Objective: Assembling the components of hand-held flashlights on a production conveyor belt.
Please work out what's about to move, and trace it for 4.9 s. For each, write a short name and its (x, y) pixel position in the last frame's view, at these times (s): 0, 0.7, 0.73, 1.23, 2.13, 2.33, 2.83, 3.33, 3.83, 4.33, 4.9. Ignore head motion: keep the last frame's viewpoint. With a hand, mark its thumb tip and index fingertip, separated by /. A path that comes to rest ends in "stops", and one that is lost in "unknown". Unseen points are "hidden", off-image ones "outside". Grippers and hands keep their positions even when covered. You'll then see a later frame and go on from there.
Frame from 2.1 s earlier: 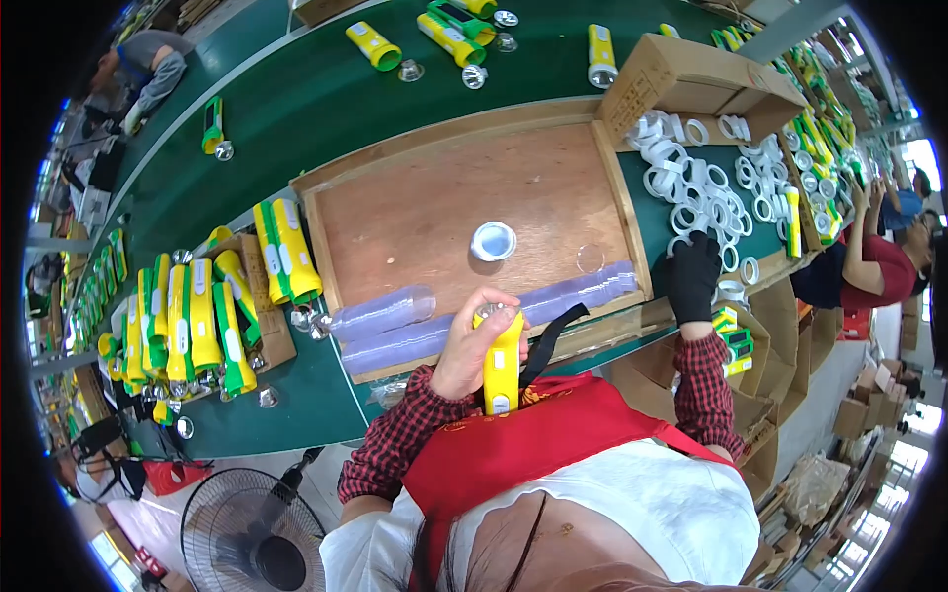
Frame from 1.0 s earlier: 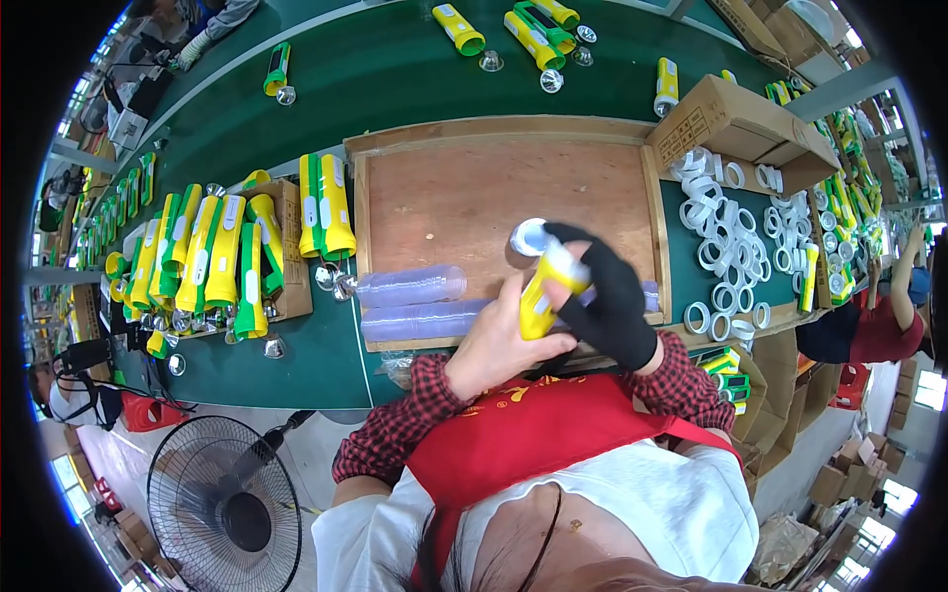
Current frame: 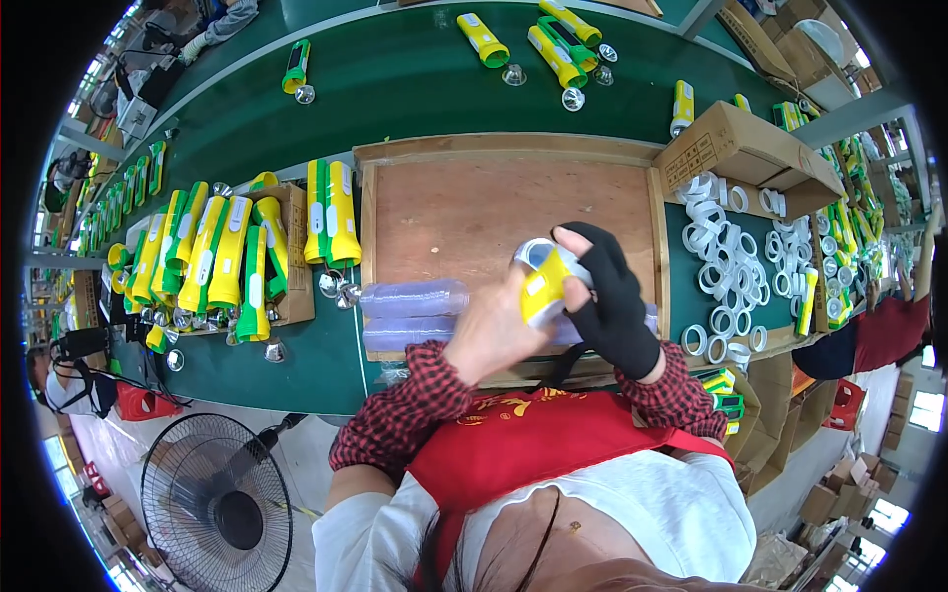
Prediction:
yellow and green flashlight: (545, 289) (595, 75) (611, 66) (681, 102) stops
bunch of yellow and green flashlights: (563, 47) (563, 47) (563, 47) (570, 46) (519, 46) (456, 29) (319, 221) (325, 252) stops
yellow and green flashlight: hidden hidden hidden hidden hidden hidden (385, 259) (371, 302) (509, 315) (528, 373) (514, 359)
white plastic ring: (573, 266) (640, 81) (644, 80) (676, 130) (676, 130) (676, 130) (676, 130) (676, 130) (676, 130) hidden hidden
left hand: (551, 328)/(542, 300) (537, 116)/(513, 81) (525, 96)/(499, 67) (519, 45)/(477, 35) (548, 46)/(542, 31) (476, 66)/(424, 21) (306, 249)/(340, 225) (371, 241)/(374, 209) (542, 295)/(542, 250) (545, 310)/(557, 298) (519, 302)/(529, 297)
right hand: (568, 285)/(563, 234) (628, 86)/(635, 78) (628, 78)/(642, 68) (591, 32)/(604, 24) (550, 40)/(539, 32) (475, 63)/(464, 33) (373, 214)/(351, 222) (393, 229)/(362, 223) (556, 227)/(534, 227) (564, 332)/(549, 301) (550, 273)/(561, 229)

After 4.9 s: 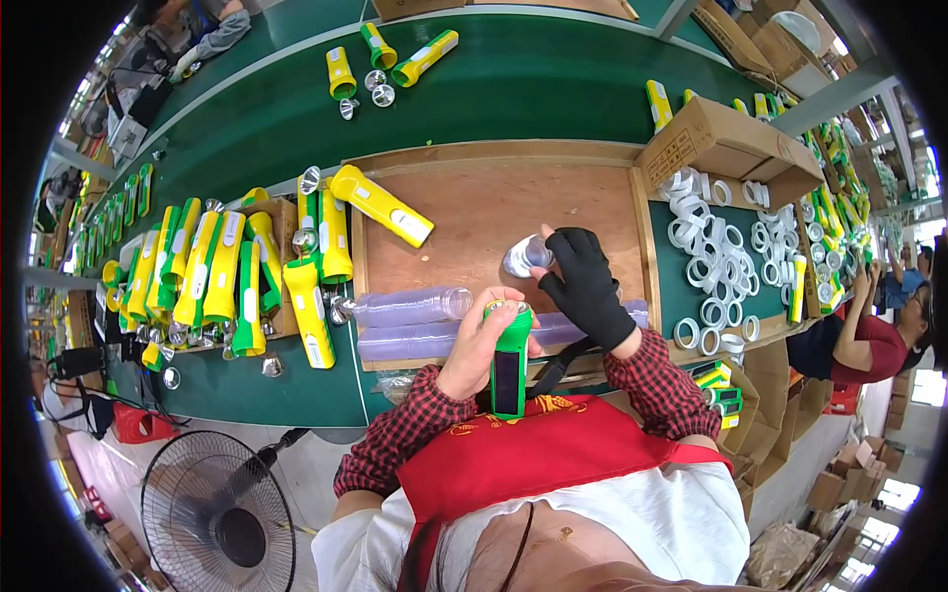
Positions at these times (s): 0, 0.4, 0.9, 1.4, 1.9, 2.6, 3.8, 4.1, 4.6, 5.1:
yellow and green flashlight: (508, 360) (532, 363) (534, 371) (528, 376) (544, 346) (556, 278) (584, 84) (599, 94) stops
yellow and green flashlight: (425, 56) (425, 56) (425, 56) (425, 56) (425, 56) (425, 56) (514, 60) (520, 235) (518, 364) (513, 365)
white plastic ring: (687, 333) (687, 333) (683, 321) (538, 338) (573, 303) (588, 261) (591, 116) (605, 117) stops
left hand: (509, 302)/(519, 299) (536, 314)/(546, 304) (547, 339)/(554, 330) (547, 360)/(562, 339) (559, 362)/(579, 347) (538, 315)/(532, 285) (488, 31)/(470, 37) (525, 172)/(534, 166) (535, 314)/(539, 308) (526, 312)/(533, 309)
right hand: (539, 275)/(547, 231) (553, 338)/(536, 313) (672, 333)/(686, 316) (554, 353)/(544, 341) (562, 330)/(567, 293) (554, 293)/(560, 249) (587, 88)/(592, 85) (542, 133)/(523, 131) (546, 325)/(527, 304) (527, 273)/(537, 234)

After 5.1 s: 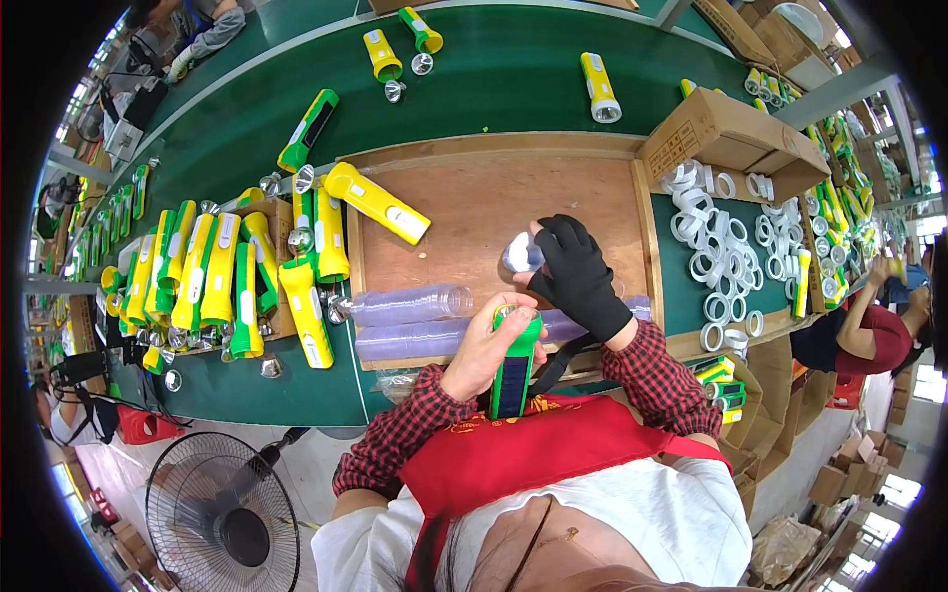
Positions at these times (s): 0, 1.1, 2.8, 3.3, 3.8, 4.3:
yellow and green flashlight: (512, 364) (526, 369) (550, 264) (549, 209) (548, 162) (548, 75)
white plastic ring: hidden (689, 255) (576, 248) (582, 193) (596, 160) hidden
left hand: (525, 310)/(533, 306) (533, 334)/(540, 323) (521, 305)/(518, 263) (523, 254)/(512, 219) (546, 253)/(550, 240) (515, 91)/(499, 52)
right hand: (527, 270)/(537, 229) (682, 266)/(692, 256) (538, 261)/(555, 231) (548, 190)/(561, 181) (604, 160)/(562, 136) (593, 68)/(592, 73)

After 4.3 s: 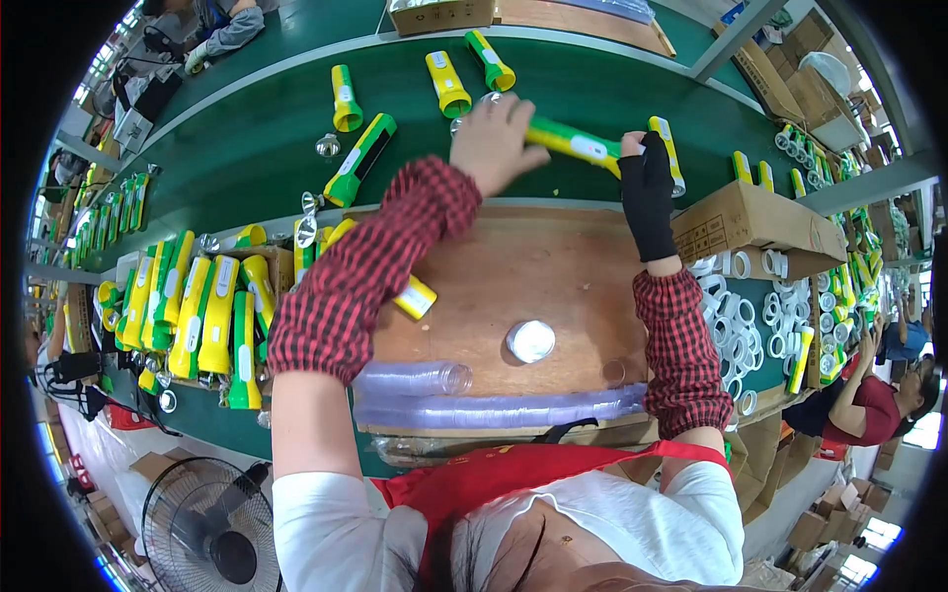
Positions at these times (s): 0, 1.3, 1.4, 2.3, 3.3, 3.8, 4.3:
yellow and green flashlight: (578, 145) (678, 234) stops
yellow and green flashlight: (490, 59) (527, 467) (521, 472) (530, 473) (514, 497) (521, 494) (567, 441)
white plastic ring: hidden hidden hidden hidden (525, 434) (536, 443) (597, 400)
left hand: (539, 153)/(527, 106) (551, 375)/(567, 340) (538, 389)/(547, 369) (540, 413)/(544, 397) (530, 446)/(541, 416) (502, 414)/(558, 408) (557, 457)/(559, 436)
right hand: (628, 141)/(624, 143) (565, 392)/(547, 371) (559, 407)/(545, 385) (560, 422)/(553, 396) (538, 446)/(526, 429) (524, 463)/(535, 440) (572, 424)/(589, 371)

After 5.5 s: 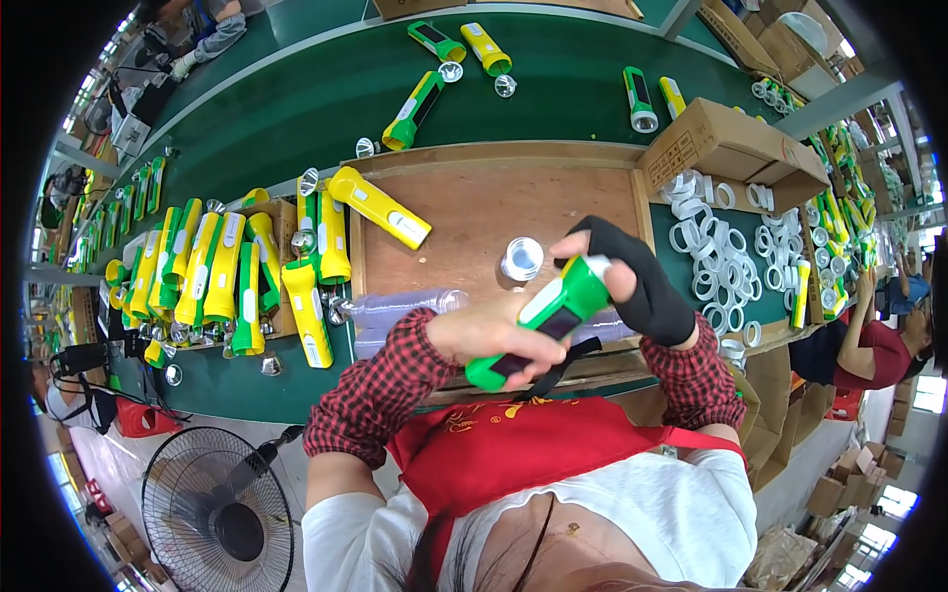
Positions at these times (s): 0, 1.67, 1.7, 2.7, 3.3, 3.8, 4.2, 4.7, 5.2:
yellow and green flashlight: (541, 323) (621, 100) stops
yellow and green flashlight: (486, 49) (519, 305) (517, 315) (526, 370) (516, 386) (511, 400) (540, 365) (539, 343) (543, 221)
white plastic ring: (597, 271) (628, 125) stops
white plastic ring: hidden hidden hidden hidden (672, 221) (527, 373) (573, 304) (598, 295) (579, 199)
left hand: (561, 358)/(559, 351) (546, 243)/(550, 237) (538, 251)/(551, 249) (525, 315)/(539, 312) (529, 344)/(536, 330) (506, 344)/(550, 352) (553, 397)/(564, 384) (556, 368)/(560, 350) (539, 269)/(529, 248)
right hand: (611, 265)/(566, 251) (562, 236)/(542, 217) (555, 265)/(534, 242) (543, 341)/(527, 318) (667, 234)/(671, 229) (515, 391)/(521, 363) (561, 323)/(565, 294) (565, 335)/(555, 261) (583, 184)/(558, 194)

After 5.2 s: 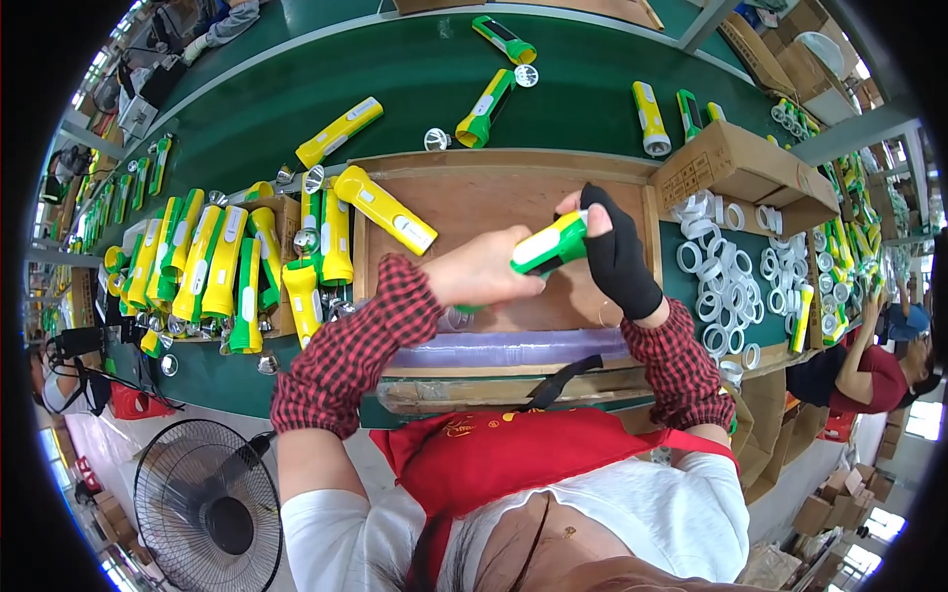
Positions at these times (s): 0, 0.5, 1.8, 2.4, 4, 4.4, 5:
yellow and green flashlight: (551, 244) (613, 96) (648, 134) stops
yellow and green flashlight: (505, 40) (513, 34) (502, 411) (537, 422) (533, 414) (538, 380) (543, 445)
white plastic ring: (590, 222) (618, 123) (655, 163) stops
white plastic ring: hidden hidden hidden hidden (566, 301) (563, 295) (593, 306)
left hand: (543, 289)/(534, 265) (501, 51)/(510, 38) (522, 327)/(524, 316) (521, 337)/(531, 328) (554, 380)/(529, 325) (526, 359)/(519, 325) (548, 386)/(554, 331)
right hand: (594, 207)/(567, 213) (610, 133)/(624, 111) (541, 291)/(546, 259) (535, 359)/(525, 329) (543, 328)/(556, 299) (547, 319)/(567, 286) (596, 294)/(561, 269)

